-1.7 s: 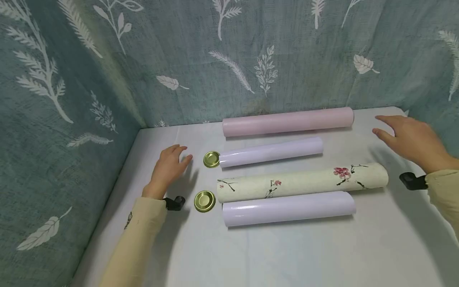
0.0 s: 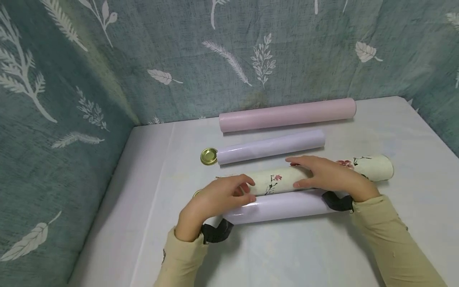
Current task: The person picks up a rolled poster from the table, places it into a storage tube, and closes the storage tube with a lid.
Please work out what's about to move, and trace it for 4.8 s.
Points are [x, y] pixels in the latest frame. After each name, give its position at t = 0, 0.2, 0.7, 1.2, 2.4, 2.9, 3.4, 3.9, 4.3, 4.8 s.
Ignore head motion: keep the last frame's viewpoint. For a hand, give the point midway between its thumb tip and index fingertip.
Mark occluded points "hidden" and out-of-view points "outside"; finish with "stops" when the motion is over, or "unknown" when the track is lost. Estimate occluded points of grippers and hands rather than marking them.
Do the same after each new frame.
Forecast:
rolled lavender poster: [288, 206] [289, 206] [291, 202] [294, 201] [270, 188] [263, 188] [247, 188] [235, 189] [221, 182] [199, 172]
cream floral storage tube: [304, 177] [305, 176] [314, 170] [320, 168] [319, 168] [319, 168] [326, 170] [330, 164] [332, 163] [335, 163]
left hand: [248, 193] [255, 202] [251, 203] [237, 196] [214, 174] [208, 167] [194, 165] [182, 158] [168, 153] [144, 153]
right hand: [283, 173] [286, 174] [294, 169] [298, 166] [298, 165] [290, 167] [295, 170] [299, 165] [302, 163] [304, 161]

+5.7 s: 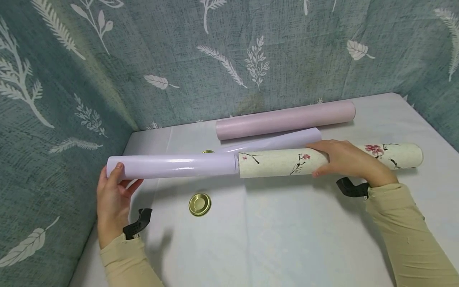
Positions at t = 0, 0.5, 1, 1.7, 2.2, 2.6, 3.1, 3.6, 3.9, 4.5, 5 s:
rolled lavender poster: [173, 166] [174, 164] [176, 163] [181, 163] [182, 164] [183, 164] [185, 163] [183, 165] [184, 167] [180, 162] [177, 159]
left hand: [117, 162] [118, 163] [124, 165] [129, 165] [131, 165] [134, 166] [135, 166] [132, 167] [131, 165] [128, 159] [154, 156]

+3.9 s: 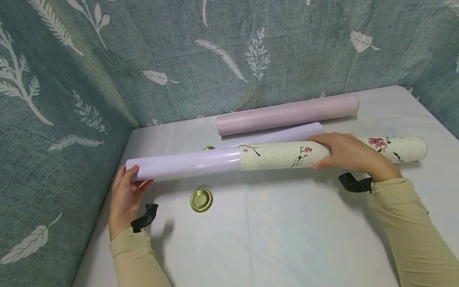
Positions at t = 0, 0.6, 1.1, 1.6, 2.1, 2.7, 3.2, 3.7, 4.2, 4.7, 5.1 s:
rolled lavender poster: [184, 163] [180, 159] [177, 156] [177, 154] [187, 156] [193, 160] [205, 168] [210, 170] [218, 173] stops
cream floral storage tube: [333, 154] [334, 153] [331, 153] [331, 152] [329, 153] [329, 156] [327, 162] stops
left hand: [132, 162] [128, 156] [154, 153] [169, 154] [178, 155] [159, 153] [155, 157] [148, 164] [153, 166] [159, 166] [159, 168]
right hand: [303, 153] [303, 152] [300, 152] [300, 152] [297, 154] [297, 158] [294, 164] [292, 163] stops

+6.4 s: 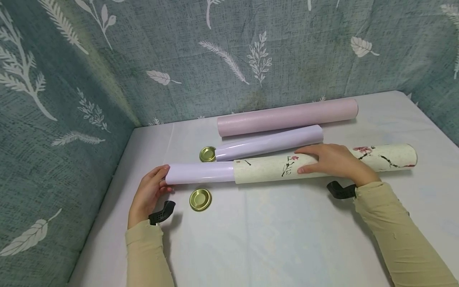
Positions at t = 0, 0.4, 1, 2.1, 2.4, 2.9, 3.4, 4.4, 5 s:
rolled lavender poster: [225, 171] [227, 171] [218, 174] [215, 174] [215, 174] [216, 172] [216, 173] [219, 173] [221, 172]
left hand: [164, 167] [167, 169] [172, 173] [181, 172] [184, 172] [188, 171] [190, 172] [199, 173] [203, 172]

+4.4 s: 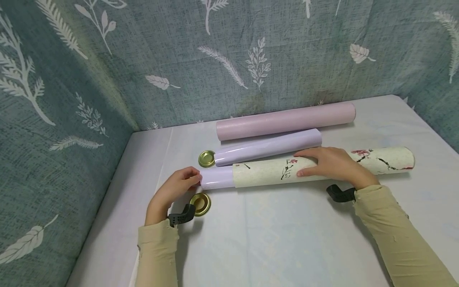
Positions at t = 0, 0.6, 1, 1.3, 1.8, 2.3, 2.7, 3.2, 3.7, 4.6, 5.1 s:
rolled lavender poster: [217, 178] [220, 177] [222, 177] [223, 177] [225, 177] [228, 177] [230, 176] [231, 175] hidden hidden hidden
left hand: [197, 177] [202, 177] [205, 178] [208, 177] [212, 179] [218, 182] [220, 184] [225, 182] [227, 184] [218, 181] [202, 189]

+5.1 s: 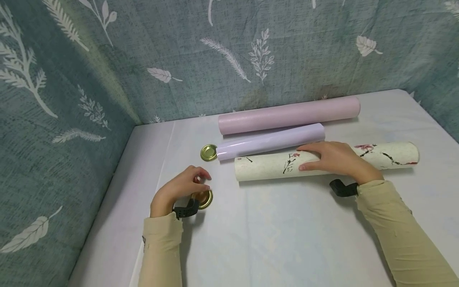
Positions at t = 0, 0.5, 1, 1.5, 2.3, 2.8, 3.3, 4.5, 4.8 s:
gold metal lid: [202, 198] [205, 190] [211, 184] [211, 180] [207, 177] [211, 173] [222, 167] [225, 170] [225, 170]
left hand: [204, 184] [202, 180] [208, 176] [210, 175] [204, 177] [205, 178] [218, 165] [222, 166] [223, 167]
right hand: [291, 158] [291, 158] [292, 160] [292, 163] [290, 168] [289, 166] [288, 166] stops

